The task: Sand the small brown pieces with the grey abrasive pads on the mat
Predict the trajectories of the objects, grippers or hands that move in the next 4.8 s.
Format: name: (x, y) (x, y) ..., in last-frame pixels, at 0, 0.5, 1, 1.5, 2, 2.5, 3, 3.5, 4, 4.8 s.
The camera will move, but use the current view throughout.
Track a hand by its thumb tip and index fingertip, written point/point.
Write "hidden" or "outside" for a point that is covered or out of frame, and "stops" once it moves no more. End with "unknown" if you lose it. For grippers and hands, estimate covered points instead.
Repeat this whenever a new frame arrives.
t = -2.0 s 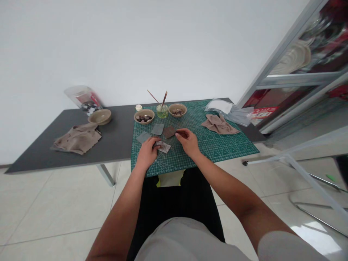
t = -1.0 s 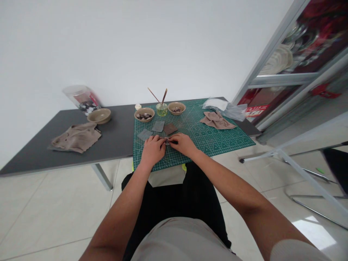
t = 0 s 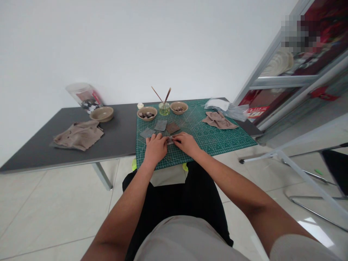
left hand: (166, 142)/(168, 139) (166, 143)/(168, 139) (165, 142)/(167, 139) (165, 143)/(167, 140) (162, 143)/(167, 137) (165, 140)/(165, 133) (157, 137)/(160, 132) (154, 136)/(155, 134) (157, 138)/(159, 136) (158, 139)/(158, 136)
right hand: (174, 143)/(170, 143) (173, 142)/(169, 143) (173, 142)/(170, 142) (172, 142)/(168, 142) (170, 140)/(167, 141) (167, 139)/(165, 138) (165, 143)/(162, 134) (167, 140)/(165, 137) (176, 130)/(172, 130) (168, 135)/(169, 130)

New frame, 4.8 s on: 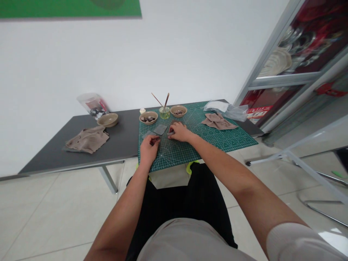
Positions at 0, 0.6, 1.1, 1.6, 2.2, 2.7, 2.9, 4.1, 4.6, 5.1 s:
small dark brown piece: (154, 140) (159, 139) (163, 135) stops
left hand: (158, 141)/(159, 138) (162, 139)/(163, 139) (166, 137)/(165, 136) (166, 138)/(166, 139) stops
right hand: (169, 137)/(170, 133) (171, 131)/(173, 131) (167, 132)/(170, 129) (165, 134)/(168, 136) (165, 137)/(170, 135) (167, 136)/(174, 134) (167, 136)/(174, 134) (168, 138)/(173, 136) (168, 135)/(172, 133) (167, 136)/(167, 134)

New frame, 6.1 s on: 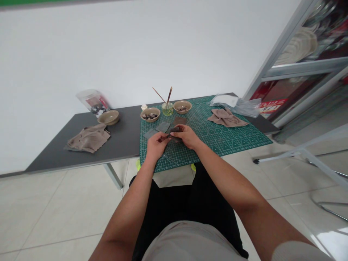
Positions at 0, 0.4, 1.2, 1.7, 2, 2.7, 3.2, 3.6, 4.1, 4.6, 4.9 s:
worn grey abrasive pad: (175, 130) (177, 126) (176, 126) (171, 128) (172, 127) (174, 127) (172, 139) stops
small dark brown piece: (166, 137) (165, 132) (167, 136) (166, 136) (167, 135) (160, 131) (163, 137) (167, 140) hidden hidden hidden
left hand: (171, 139)/(169, 139) (167, 136)/(165, 131) (170, 138)/(169, 136) (168, 137)/(167, 139) (169, 137)/(168, 140) (163, 133)/(161, 129) (167, 135)/(167, 133) (170, 141)/(172, 137) stops
right hand: (170, 134)/(174, 131) (173, 131)/(176, 124) (172, 133)/(173, 128) (169, 133)/(171, 132) (168, 133)/(169, 132) (172, 129)/(171, 129) (173, 140)/(169, 133) (172, 139)/(169, 137) (173, 141)/(171, 142) (174, 142)/(173, 143) (175, 142)/(174, 142)

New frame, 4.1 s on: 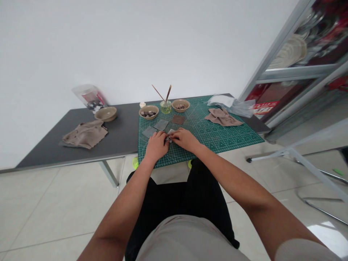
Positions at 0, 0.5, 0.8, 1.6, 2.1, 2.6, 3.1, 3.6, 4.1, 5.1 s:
worn grey abrasive pad: (170, 135) (169, 136) (170, 136) (171, 135) (176, 138) (176, 135) (196, 124) (192, 118) (195, 118) (193, 123)
left hand: (168, 141)/(169, 138) (167, 140)/(169, 137) (167, 140)/(169, 137) (167, 139)/(169, 136) (167, 140)/(170, 134) (161, 135)/(164, 131) (164, 135)/(164, 134) stops
right hand: (171, 139)/(169, 140) (172, 140)/(171, 141) (173, 139)/(172, 140) (170, 140)/(169, 141) (169, 141)/(169, 136) (173, 137)/(173, 134) (198, 115)/(197, 121) (190, 119)/(193, 115) (188, 122)/(189, 121) (172, 124)/(175, 120)

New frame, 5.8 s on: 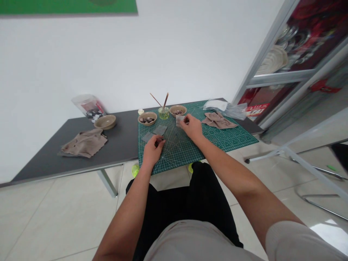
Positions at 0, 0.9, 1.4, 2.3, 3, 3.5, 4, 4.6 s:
brown-stained abrasive pad: (181, 120) (184, 129) (176, 133) (170, 134) stops
right hand: (183, 121)/(183, 122) (182, 133)/(177, 129) (177, 137)/(178, 137) (164, 138)/(169, 133) (165, 137)/(166, 135) (166, 139)/(169, 137) (165, 140)/(172, 138) (166, 139)/(173, 137)

